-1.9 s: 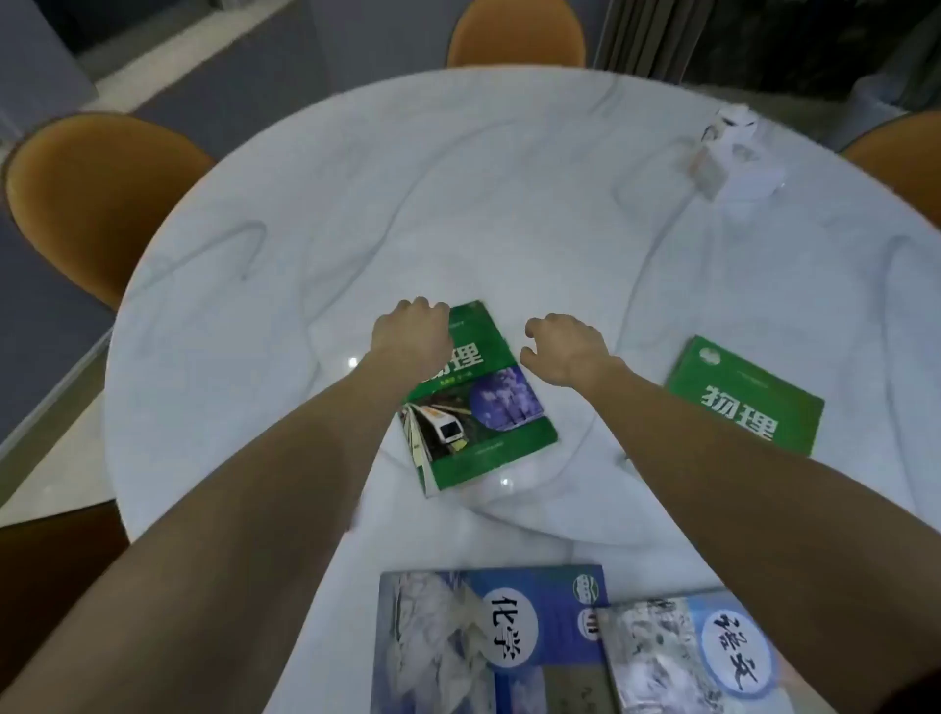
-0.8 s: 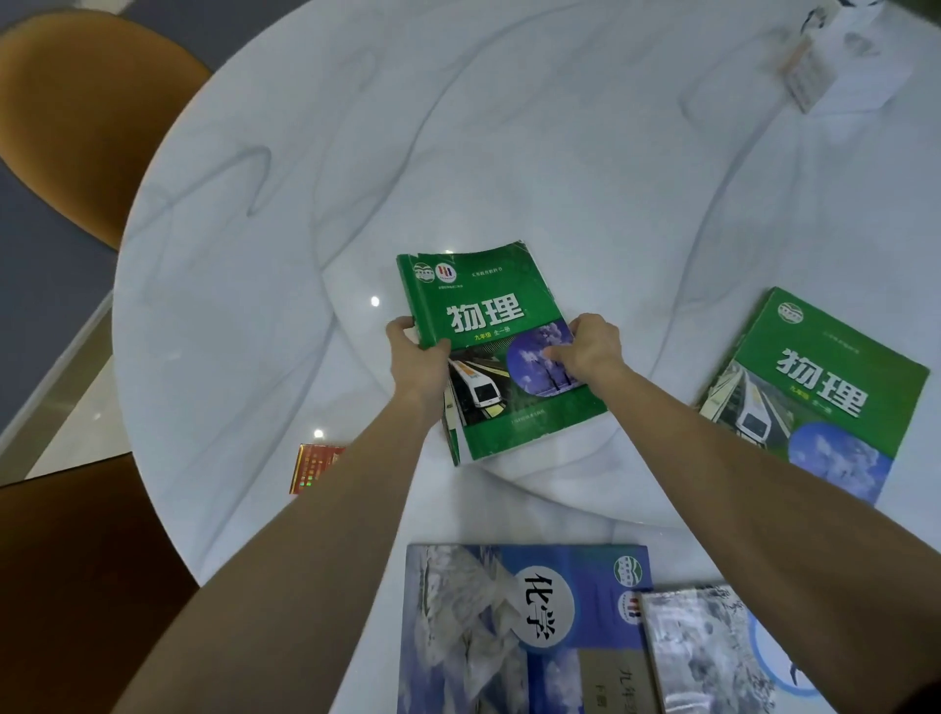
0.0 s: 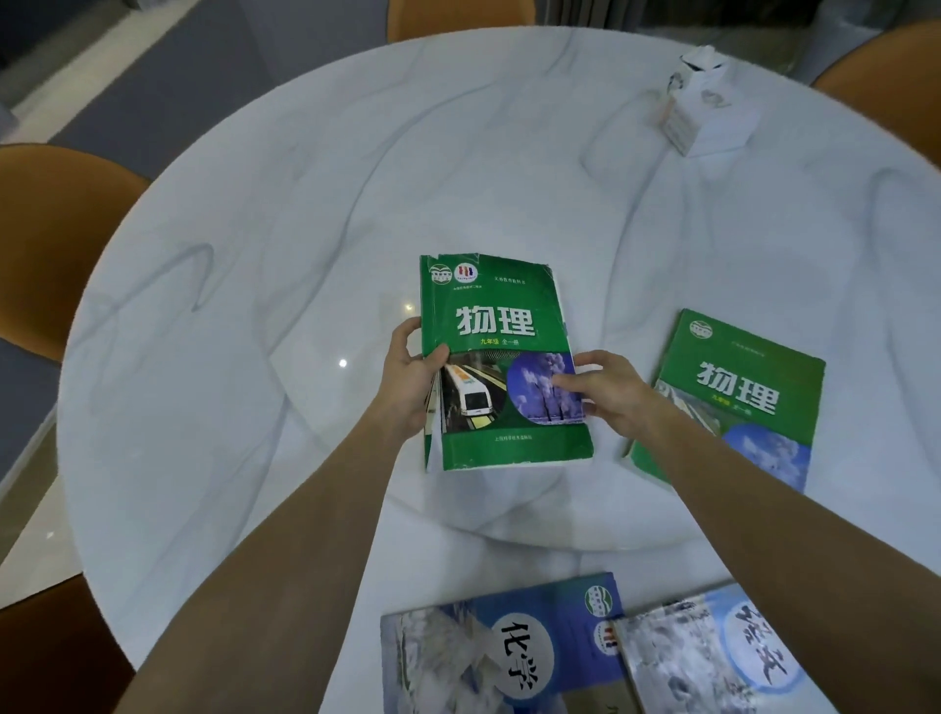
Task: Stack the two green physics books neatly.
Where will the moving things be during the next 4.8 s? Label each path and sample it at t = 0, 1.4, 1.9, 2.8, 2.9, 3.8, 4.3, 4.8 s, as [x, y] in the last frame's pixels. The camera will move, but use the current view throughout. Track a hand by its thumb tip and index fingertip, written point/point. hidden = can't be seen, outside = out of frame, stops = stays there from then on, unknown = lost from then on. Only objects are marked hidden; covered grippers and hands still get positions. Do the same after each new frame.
worn dark green physics book: [503, 361] [540, 399] [540, 399] [540, 399] [540, 399] [540, 399] hidden hidden
lighter green physics book: [728, 412] [728, 412] [738, 419] [740, 424] [740, 419] [568, 373] [543, 390] [538, 392]
left hand: [449, 351]/[432, 324] [584, 363]/[578, 343] [678, 395]/[680, 371] [680, 385]/[679, 362] [679, 387]/[678, 360] [494, 367]/[487, 348] [474, 386]/[476, 375] [475, 394]/[461, 390]
right hand: [556, 382]/[567, 365] [685, 390]/[682, 383] [793, 439]/[809, 436] [796, 452]/[806, 447] [798, 452]/[807, 443] [632, 378]/[625, 369] [613, 390]/[604, 404] [606, 394]/[599, 405]

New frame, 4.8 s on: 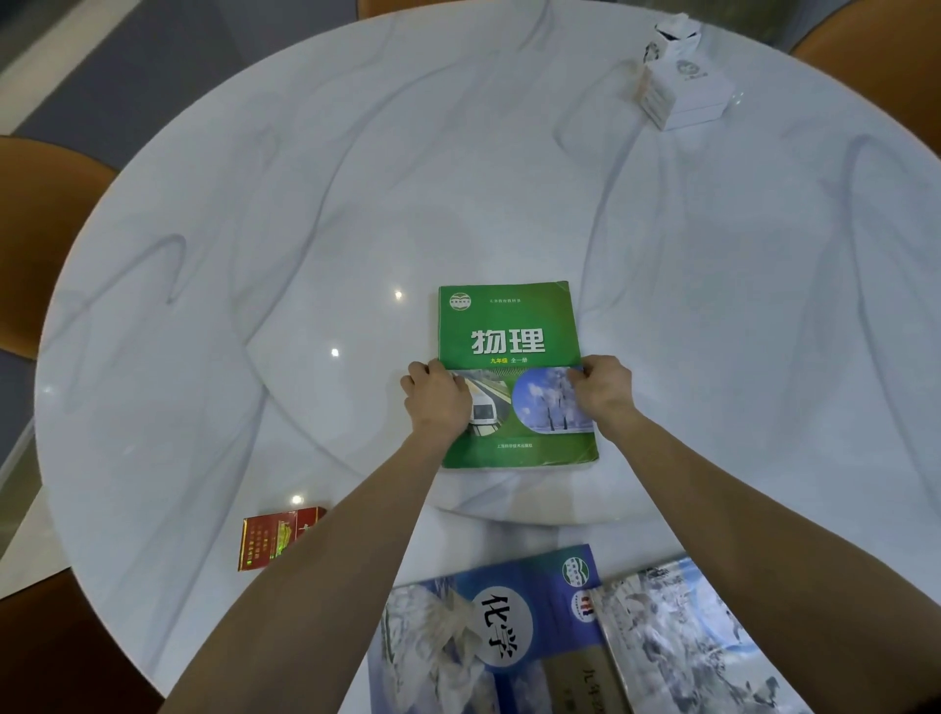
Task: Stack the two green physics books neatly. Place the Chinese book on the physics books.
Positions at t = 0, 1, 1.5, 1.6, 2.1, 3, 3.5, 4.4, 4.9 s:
Chinese textbook with ink painting cover: [691, 651] [691, 651] [691, 651] [691, 651] [722, 643] [715, 559] [598, 415] [511, 365] [512, 371]
left hand: [451, 377]/[438, 373] [568, 431]/[569, 411] [653, 550]/[670, 533] [669, 573]/[691, 551] [706, 577]/[681, 553] [657, 511]/[662, 478] [522, 390]/[514, 369] [444, 366]/[443, 372] [446, 379]/[438, 378]
right hand: [581, 371]/[575, 382] [662, 461]/[665, 451] [777, 633]/[778, 625] [789, 684]/[798, 683] outside [813, 635]/[818, 622] [689, 423]/[683, 414] [575, 352]/[574, 352] [584, 366]/[590, 388]

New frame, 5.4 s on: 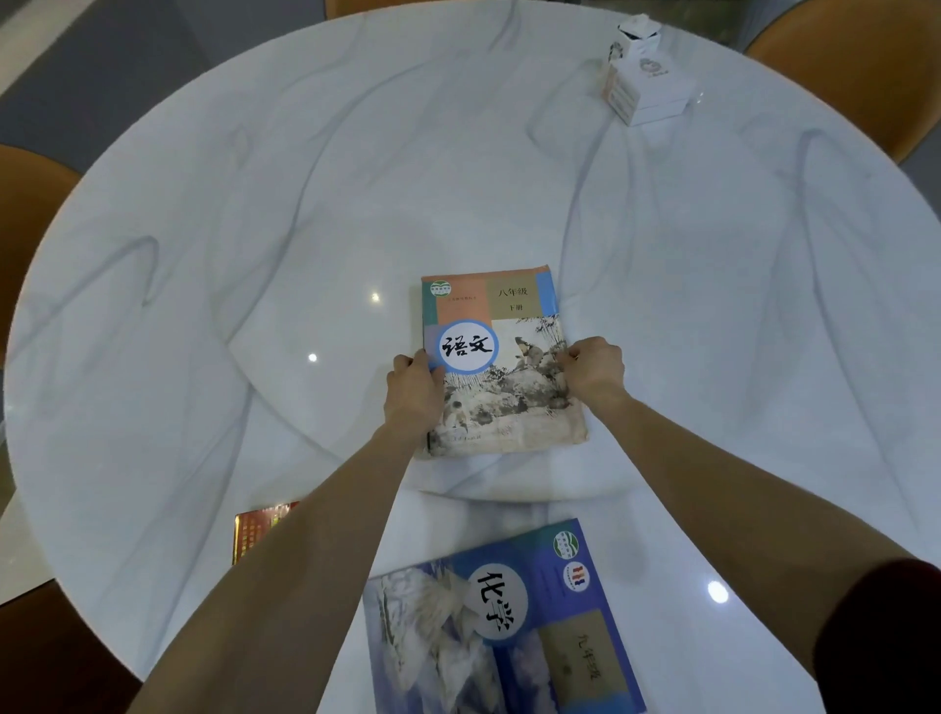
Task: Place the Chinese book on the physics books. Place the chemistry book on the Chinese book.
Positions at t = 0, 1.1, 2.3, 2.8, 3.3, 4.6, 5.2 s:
blue chemistry book: [500, 633] [486, 620] [540, 542] [524, 437] [508, 344] [504, 357] [494, 360]
left hand: [435, 367]/[425, 367] [486, 563]/[479, 526] [498, 517]/[522, 480] [460, 397]/[463, 384] [441, 329]/[438, 321] [435, 355]/[428, 364] [369, 370]/[361, 348]
right hand: [567, 355]/[569, 378] [632, 669]/[629, 675] [597, 619]/[589, 614] [606, 452]/[601, 458] [562, 320]/[561, 324] [561, 341]/[561, 356] [488, 321]/[492, 323]

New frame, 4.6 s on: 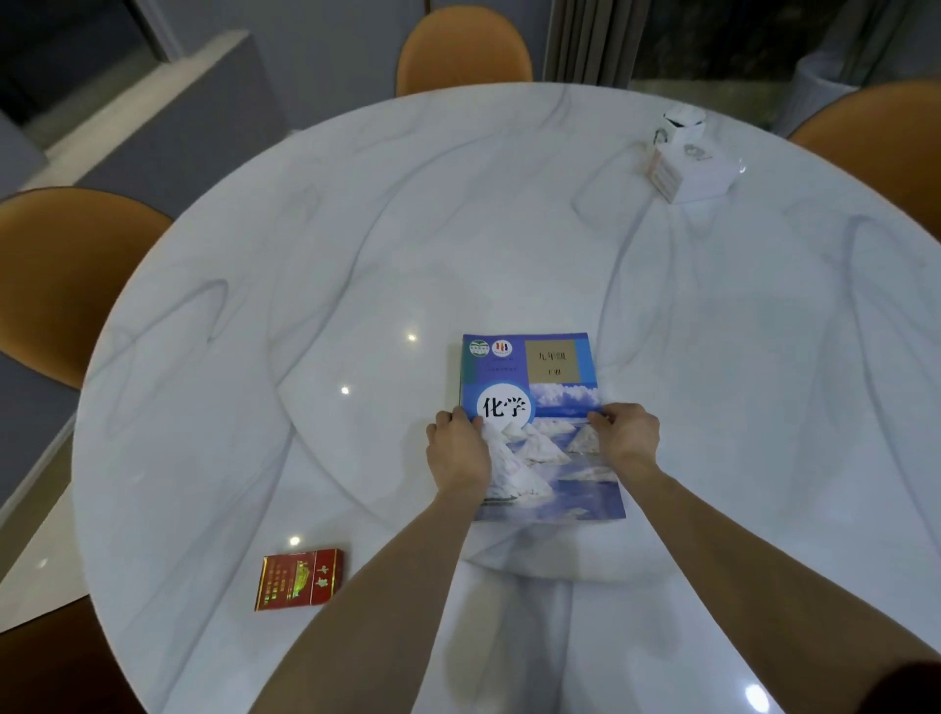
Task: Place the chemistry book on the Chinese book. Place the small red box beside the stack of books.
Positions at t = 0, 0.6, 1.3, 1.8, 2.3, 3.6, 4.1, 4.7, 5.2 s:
small red box: [298, 579] [298, 579] [298, 579] [293, 581] [304, 586] [618, 491] [784, 583] outside [929, 490]
left hand: [470, 415]/[463, 422] [407, 426]/[401, 404] [260, 563]/[230, 519] [286, 610]/[256, 541] [293, 615]/[278, 570] [615, 504]/[608, 483] [778, 596]/[750, 567] [927, 593]/outside [927, 525]/[928, 467]
right hand: [595, 412]/[595, 426] [525, 390]/[528, 390] [310, 505]/[316, 486] [308, 615]/[313, 535] [325, 599]/[311, 551] [664, 517]/[653, 452] [819, 597]/[827, 552] outside outside

